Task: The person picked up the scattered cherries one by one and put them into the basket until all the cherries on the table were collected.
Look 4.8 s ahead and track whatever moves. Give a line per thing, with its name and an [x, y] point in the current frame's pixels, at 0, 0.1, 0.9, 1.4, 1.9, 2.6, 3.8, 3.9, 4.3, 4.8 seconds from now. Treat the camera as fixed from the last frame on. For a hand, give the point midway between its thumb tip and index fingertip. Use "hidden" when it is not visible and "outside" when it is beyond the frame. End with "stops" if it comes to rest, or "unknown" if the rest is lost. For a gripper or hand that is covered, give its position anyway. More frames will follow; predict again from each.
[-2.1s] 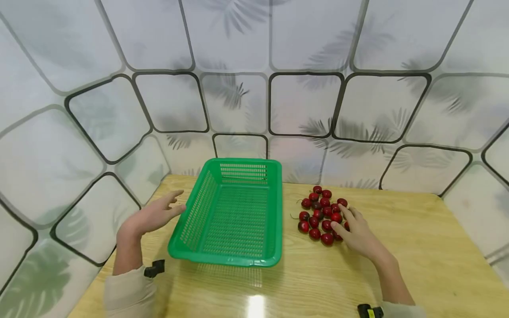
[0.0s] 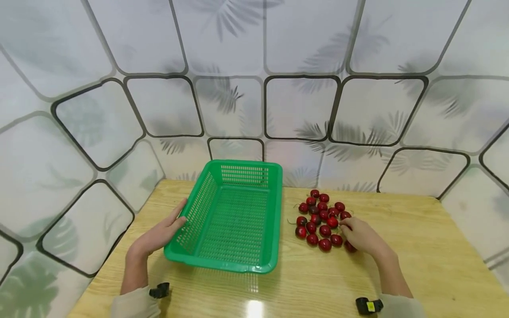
red cherry: hidden hidden [339, 225] [312, 224] [282, 223] [262, 249] [258, 245] stops
right hand: [339, 225] [338, 227] [335, 214] [317, 214] [279, 223] [253, 251] [252, 256] [252, 255] [253, 254] [284, 227]

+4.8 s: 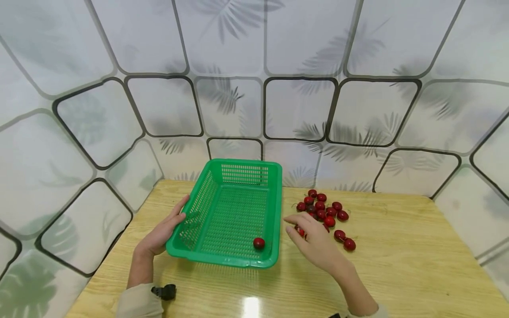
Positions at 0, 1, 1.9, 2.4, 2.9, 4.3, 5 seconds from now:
right hand: [284, 225] [346, 223] [356, 231] [347, 232] [345, 232] [355, 243] [350, 239]

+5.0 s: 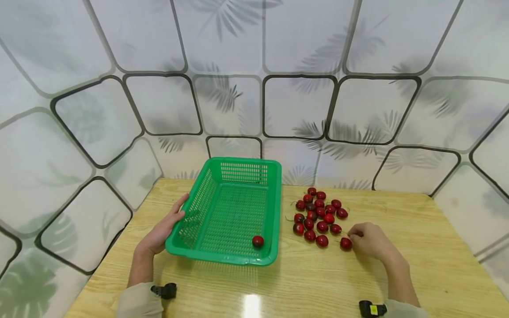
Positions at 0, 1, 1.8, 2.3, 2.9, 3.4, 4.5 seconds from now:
red cherry: [336, 230] [331, 225] [320, 227] [276, 229] [242, 244] [233, 246] [223, 251]
right hand: [349, 237] [340, 221] [317, 221] [285, 228] [250, 241] [237, 241] [232, 250]

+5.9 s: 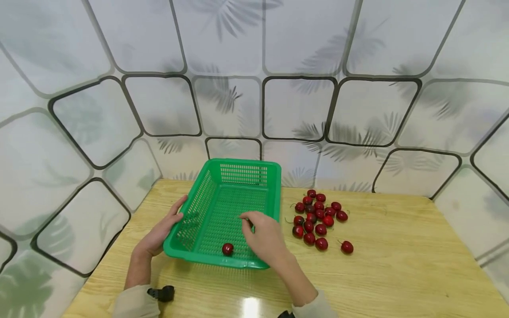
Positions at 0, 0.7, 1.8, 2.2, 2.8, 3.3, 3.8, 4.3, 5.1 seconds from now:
red cherry: [348, 247] [348, 247] [348, 247] [348, 247] [348, 247] [348, 247] [348, 247] [344, 242] [344, 233]
right hand: [241, 220] [291, 208] [349, 219] [363, 232] [351, 234] [337, 236] [331, 234] [335, 248] [341, 226]

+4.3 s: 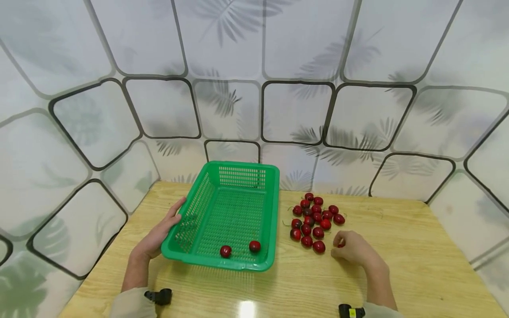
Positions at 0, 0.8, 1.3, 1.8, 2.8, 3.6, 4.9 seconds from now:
red cherry: [341, 245] [341, 235] hidden hidden [254, 240] [242, 254] hidden
right hand: [332, 250] [339, 228] [333, 218] [315, 214] [258, 241] [242, 257] [246, 258]

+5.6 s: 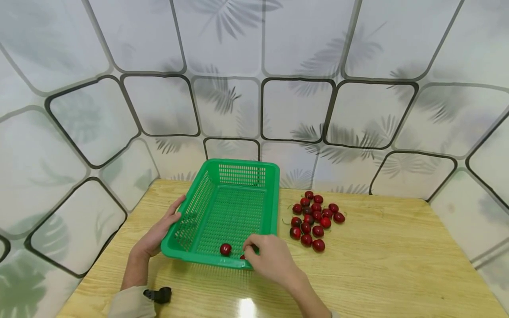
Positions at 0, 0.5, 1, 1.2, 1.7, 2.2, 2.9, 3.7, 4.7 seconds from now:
right hand: [244, 250] [267, 227] [313, 216] [321, 218] [324, 224] [324, 227] [297, 229] [300, 229] [306, 215]

